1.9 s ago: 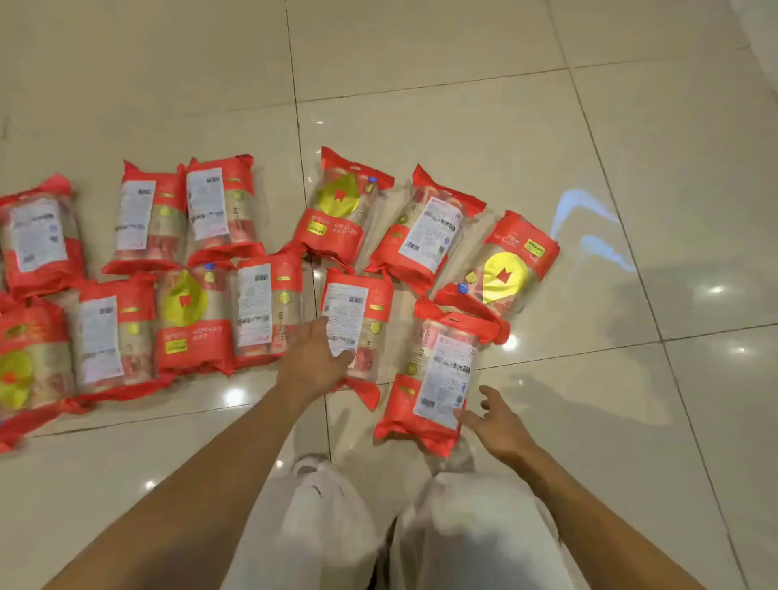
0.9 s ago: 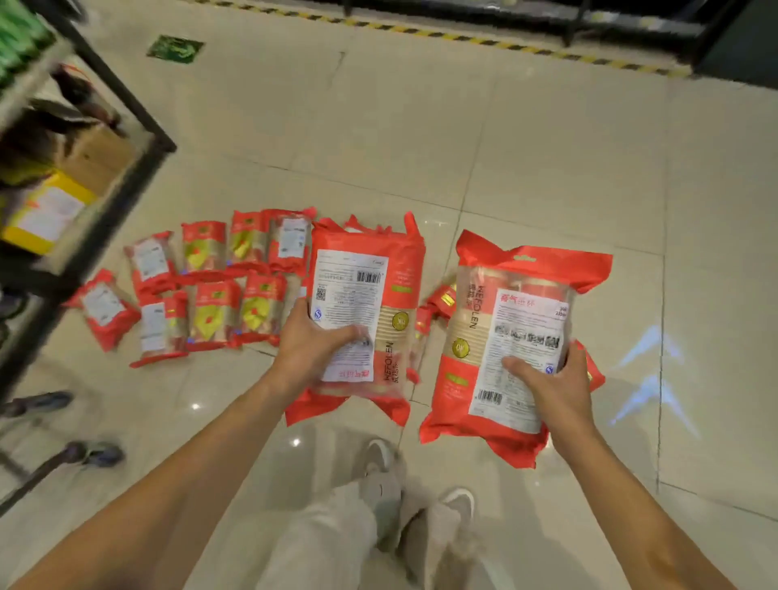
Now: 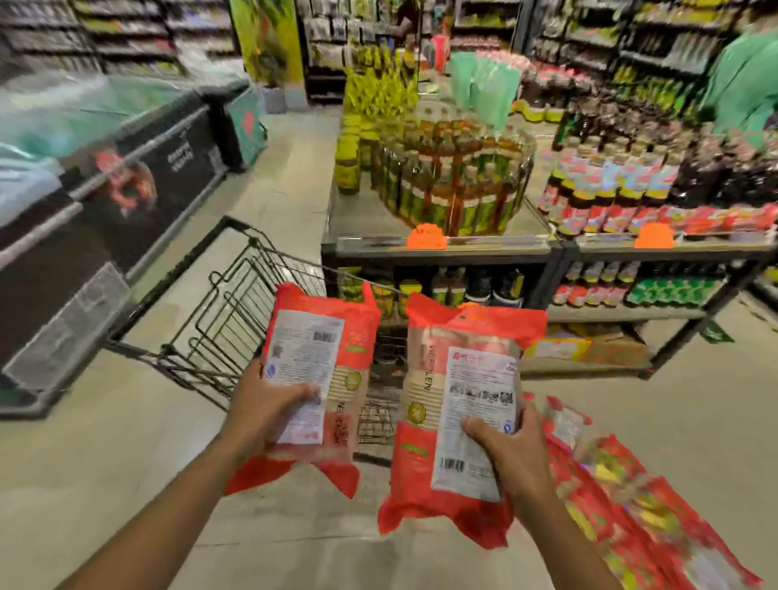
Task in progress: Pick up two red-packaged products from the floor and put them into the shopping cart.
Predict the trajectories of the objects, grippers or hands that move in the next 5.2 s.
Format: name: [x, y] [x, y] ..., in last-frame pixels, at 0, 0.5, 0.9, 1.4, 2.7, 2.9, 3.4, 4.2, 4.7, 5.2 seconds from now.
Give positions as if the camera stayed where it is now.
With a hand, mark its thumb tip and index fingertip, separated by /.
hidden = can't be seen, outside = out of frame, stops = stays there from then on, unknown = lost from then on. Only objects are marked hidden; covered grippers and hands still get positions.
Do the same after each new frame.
red noodle packet: [312, 387] [303, 301] [326, 360] [329, 340] hidden hidden hidden hidden hidden hidden
red noodle packet: [459, 416] [377, 334] [377, 382] [369, 362] hidden hidden hidden hidden hidden hidden
left hand: [316, 396]/[296, 371] [308, 298]/[290, 296] [331, 357]/[313, 361] [332, 333]/[323, 334] outside outside unknown
right hand: [462, 425]/[494, 407] [377, 323]/[395, 316] [376, 371]/[389, 366] [370, 341]/[390, 338] outside unknown

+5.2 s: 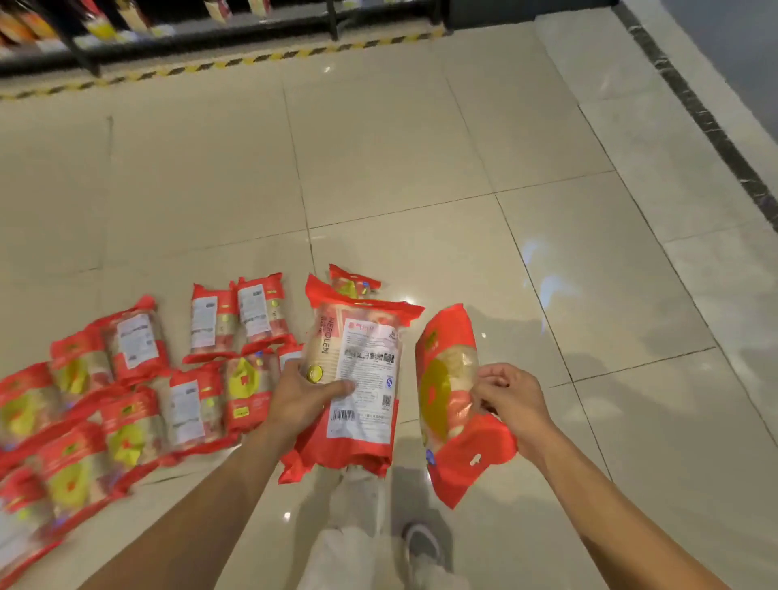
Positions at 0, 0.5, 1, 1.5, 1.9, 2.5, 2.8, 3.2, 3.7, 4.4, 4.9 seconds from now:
red noodle packet: [353, 380] hidden hidden hidden outside outside outside outside stops
red noodle packet: [452, 401] hidden hidden hidden outside outside outside outside stops

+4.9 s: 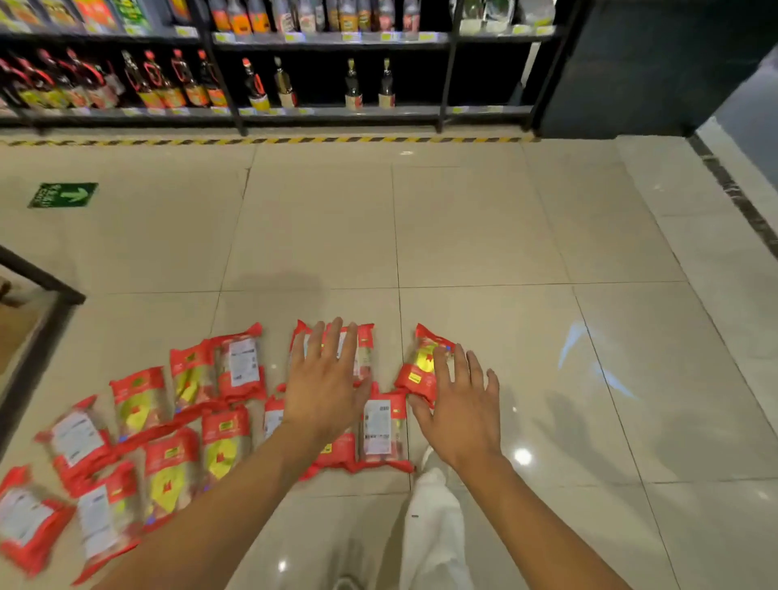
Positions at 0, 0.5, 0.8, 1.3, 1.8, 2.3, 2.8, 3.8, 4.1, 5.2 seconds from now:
red noodle packet: [354, 350] [354, 350] [355, 355] [350, 330] outside hidden hidden outside outside hidden
red noodle packet: [427, 364] [427, 364] [427, 365] [423, 327] [231, 237] hidden hidden outside outside hidden
left hand: [369, 377]/[347, 331] [372, 357]/[352, 337] [359, 361]/[347, 356] [354, 341]/[334, 337] outside unknown
right hand: [413, 392]/[441, 354] [421, 370]/[435, 353] [420, 366]/[437, 370] [424, 335]/[442, 322] [242, 278]/[288, 211] unknown

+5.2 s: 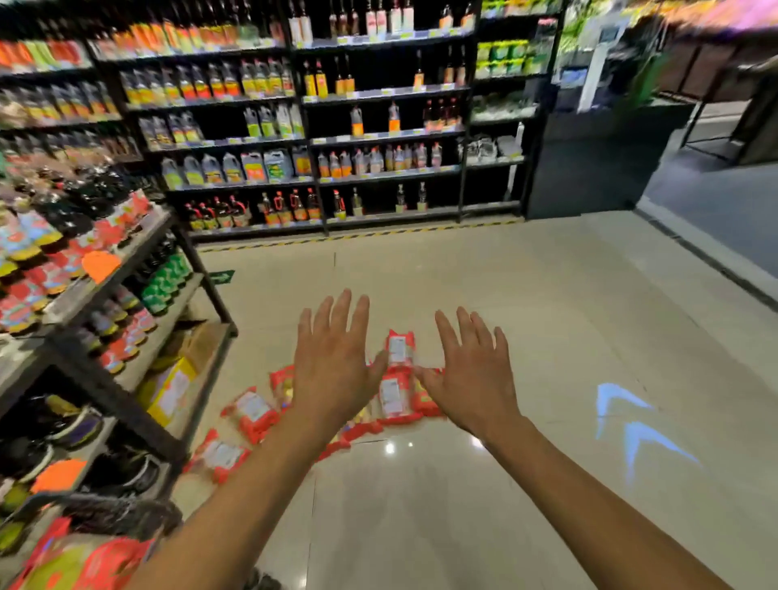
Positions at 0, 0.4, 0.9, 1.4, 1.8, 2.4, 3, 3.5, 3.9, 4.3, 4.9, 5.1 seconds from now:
red noodle packet: [425, 393] [425, 393] [425, 393] [425, 393] [430, 390] [399, 295] [276, 287] outside outside outside outside outside
red noodle packet: [463, 384] [463, 384] [463, 384] [463, 384] [460, 383] [438, 285] [316, 254] [88, 487] outside outside outside outside
left hand: [386, 349]/[360, 301] [493, 319]/[468, 286] [448, 299]/[436, 279] [432, 361]/[421, 349] [430, 386]/[414, 387] [400, 290]/[378, 295] [268, 292]/[228, 304] outside outside outside outside outside
right hand: [415, 359]/[441, 310] [516, 318]/[528, 288] [471, 287]/[482, 273] [463, 360]/[470, 350] [460, 385]/[469, 379] [441, 291]/[449, 278] [325, 270]/[320, 241] [112, 502]/[95, 442] outside outside outside outside

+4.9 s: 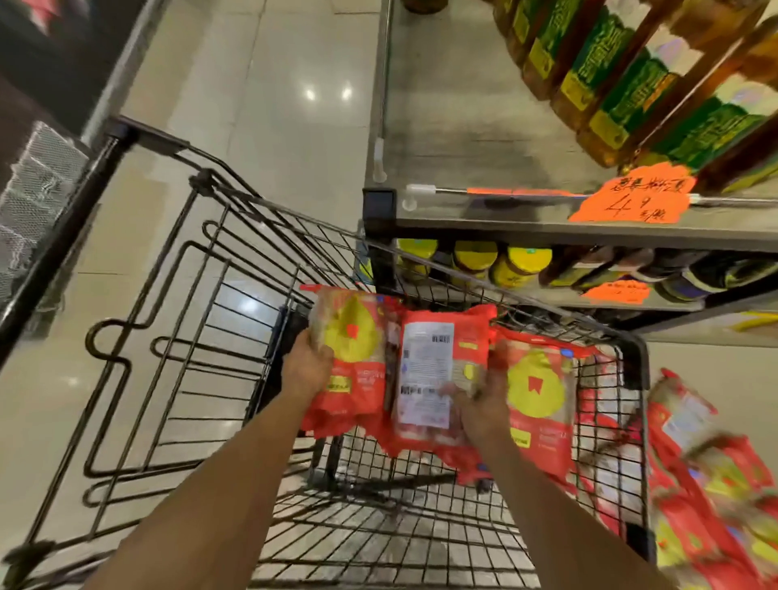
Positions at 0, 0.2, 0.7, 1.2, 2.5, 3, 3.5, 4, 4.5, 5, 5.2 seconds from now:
red noodle packet: [349, 359] [352, 357] [347, 376] [347, 376] [347, 376] [347, 376] [347, 376] [347, 376] [347, 376] [347, 376] hidden
left hand: [329, 348]/[312, 335] [333, 350]/[320, 330] [378, 351]/[376, 280] unknown
right hand: [438, 388]/[472, 370] [446, 380]/[472, 371] [441, 391]/[510, 328] unknown

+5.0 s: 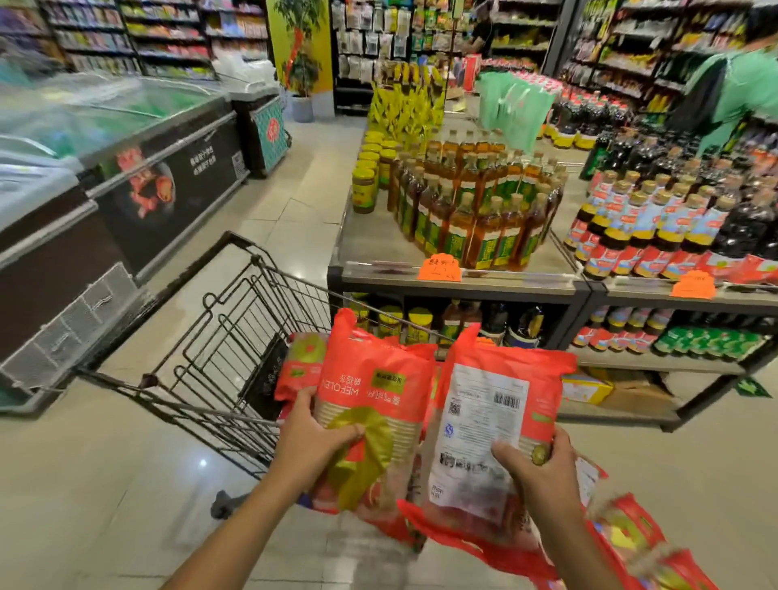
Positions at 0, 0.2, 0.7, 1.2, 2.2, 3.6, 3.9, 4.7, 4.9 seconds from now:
red noodle packet: [367, 420] [314, 379] [300, 350] [308, 356] [260, 318] hidden hidden hidden hidden
red noodle packet: [492, 444] [425, 399] [422, 361] [419, 373] [361, 335] hidden hidden hidden hidden
left hand: [369, 432]/[332, 393] [311, 377]/[281, 355] [304, 339]/[283, 335] [305, 339]/[292, 334] [451, 395]/[484, 344] outside outside outside outside
right hand: [488, 449]/[524, 423] [427, 400]/[462, 382] [421, 361]/[442, 359] [418, 376]/[439, 374] [474, 442]/[552, 444] outside outside outside outside

